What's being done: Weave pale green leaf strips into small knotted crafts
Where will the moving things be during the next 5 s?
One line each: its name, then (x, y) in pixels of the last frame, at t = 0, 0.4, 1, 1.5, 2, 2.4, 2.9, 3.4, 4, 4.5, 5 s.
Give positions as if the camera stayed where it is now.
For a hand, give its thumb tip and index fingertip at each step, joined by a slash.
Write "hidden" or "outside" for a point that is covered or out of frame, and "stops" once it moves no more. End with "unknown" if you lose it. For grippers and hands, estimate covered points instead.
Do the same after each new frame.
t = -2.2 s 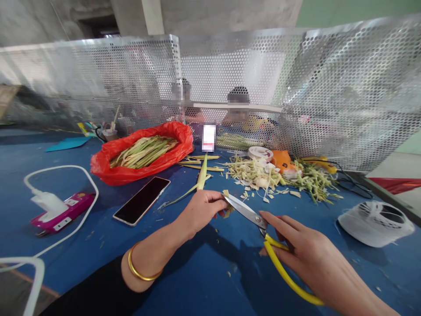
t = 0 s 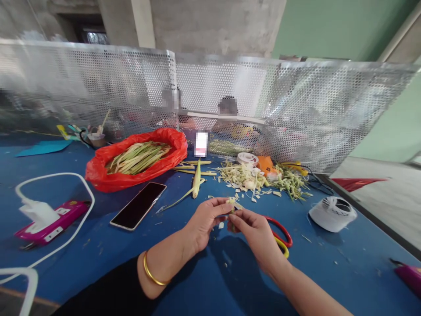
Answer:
left hand: (236, 206)/(232, 206) (236, 211)/(229, 209) (234, 208)/(230, 211) (231, 200)/(231, 211) (233, 206)/(230, 211) (230, 196)/(229, 208) (238, 213)/(232, 214) (237, 211)/(232, 216) (242, 217)/(231, 218) (241, 216)/(233, 217) (239, 217)/(232, 225)
right hand: (229, 214)/(230, 225) (229, 219)/(231, 232) (231, 221)/(234, 234) (232, 219)/(234, 229) (231, 221)/(231, 228) (231, 218)/(234, 228) (230, 218)/(233, 219) (232, 219)/(235, 227) (237, 221)/(238, 226) (239, 221)/(237, 221) (243, 223)/(242, 225)

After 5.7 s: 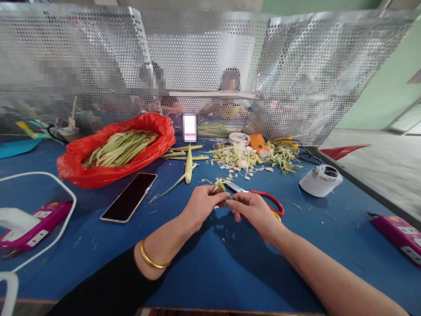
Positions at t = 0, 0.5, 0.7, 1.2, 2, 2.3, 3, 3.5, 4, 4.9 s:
right hand: (226, 201)/(229, 209) (225, 207)/(232, 214) (224, 210)/(230, 216) (229, 196)/(233, 204) (226, 202)/(236, 213) (222, 205)/(232, 213) (231, 201)/(238, 209) (232, 201)/(240, 208) (231, 205)/(237, 210) (230, 199)/(233, 206)

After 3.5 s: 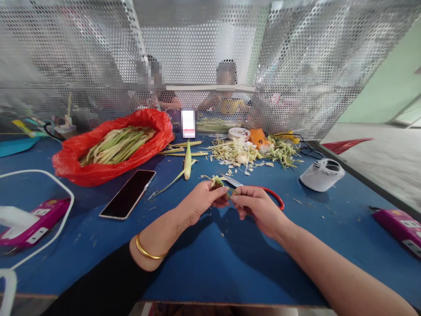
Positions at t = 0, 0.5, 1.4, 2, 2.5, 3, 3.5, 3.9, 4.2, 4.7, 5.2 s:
small knotted leaf craft: (217, 184) (216, 184) (222, 182) (224, 184) (223, 183) (218, 181) (231, 194) (234, 199) (234, 199) (234, 197) hidden
left hand: (234, 188)/(228, 195) (229, 191)/(225, 191) (234, 187)/(228, 194) (234, 192)/(226, 197) (233, 191)/(228, 196) (231, 188)/(226, 195) (233, 202)/(226, 208) (238, 208)/(234, 214) (239, 206)/(234, 213) (239, 203)/(235, 205) (227, 194)/(227, 198)
right hand: (230, 197)/(238, 204) (229, 200)/(236, 206) (229, 195)/(232, 202) (231, 196)/(234, 205) (230, 197)/(233, 207) (225, 195)/(230, 208) (228, 195)/(227, 189) (231, 193)/(232, 199) (228, 194)/(231, 198) (229, 198)/(234, 201) (265, 152)/(263, 154)

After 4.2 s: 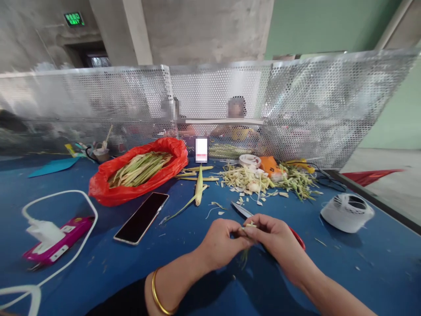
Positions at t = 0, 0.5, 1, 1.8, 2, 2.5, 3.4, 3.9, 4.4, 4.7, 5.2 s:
red and yellow scissors: (295, 235) (295, 235) (295, 235) (265, 228) (269, 221) (281, 202) (264, 216) (263, 220) stops
long thin leaf strip: (184, 207) (184, 207) (184, 207) (184, 207) (184, 207) (184, 207) (193, 195) (224, 245) (273, 225) (288, 200) (287, 206)
pale green husk-wrapped shoot: (199, 188) (199, 188) (199, 188) (199, 188) (199, 188) (199, 188) (199, 188) (199, 188) (202, 188) (201, 186) (219, 188)
left hand: (253, 241)/(248, 249) (253, 238)/(248, 239) (240, 226)/(240, 230) (233, 220)/(233, 221) (234, 205)/(232, 198) unknown
right hand: (241, 227)/(244, 231) (243, 231)/(248, 234) (278, 182)/(276, 184) (272, 234)/(267, 225) (274, 228)/(270, 219) (281, 212)/(279, 207) (272, 222)/(268, 211) (257, 232)/(249, 230) (275, 219)/(277, 231) (295, 208)/(294, 217) (274, 206)/(275, 203)

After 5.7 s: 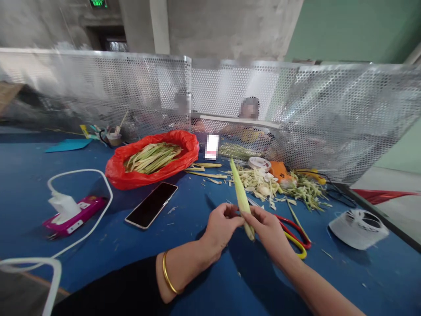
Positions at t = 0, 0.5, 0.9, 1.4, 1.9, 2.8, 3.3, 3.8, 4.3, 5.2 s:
pale green husk-wrapped shoot: (242, 200) (237, 208) (239, 211) (236, 210) (241, 209) (218, 196) (205, 189) stops
broad pale green husk leaf: hidden hidden hidden hidden (252, 234) (252, 206) (231, 211) (270, 187) (262, 271) (252, 266)
left hand: (244, 220)/(240, 212) (244, 210)/(237, 210) (244, 209)/(237, 210) (239, 206)/(234, 207) (244, 206)/(241, 209) unknown
right hand: (240, 210)/(239, 213) (240, 218)/(236, 226) (242, 218)/(232, 221) (242, 221)/(231, 220) (246, 218)/(244, 225) (254, 209)/(256, 213) (241, 224)/(245, 228) (296, 189)/(298, 191) (255, 212)/(255, 216) (250, 213)/(252, 219)

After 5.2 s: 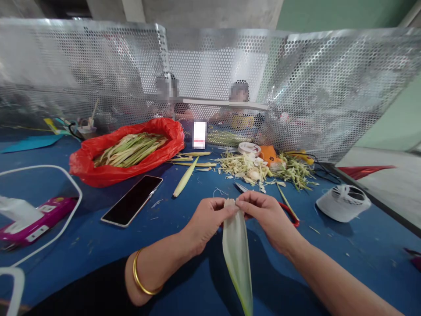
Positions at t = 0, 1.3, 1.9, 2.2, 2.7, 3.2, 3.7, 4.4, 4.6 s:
broad pale green husk leaf: (237, 255) (223, 248) (219, 243) (222, 236) (216, 215) (218, 227) (220, 241) (237, 259) (239, 260)
narrow pale husk strip: hidden hidden hidden (240, 201) (254, 201) (397, 172) (247, 213) (268, 249) (268, 249)
left hand: (243, 207)/(241, 215) (230, 194)/(228, 211) (228, 194)/(226, 208) (230, 195)/(228, 210) (218, 189)/(217, 203) unknown
right hand: (235, 200)/(238, 206) (231, 204)/(235, 211) (233, 204)/(235, 207) (232, 204)/(235, 213) (258, 196)/(256, 201) (354, 159)/(349, 177) (241, 202)/(242, 198) (235, 207)/(239, 211) (235, 206)/(238, 211)

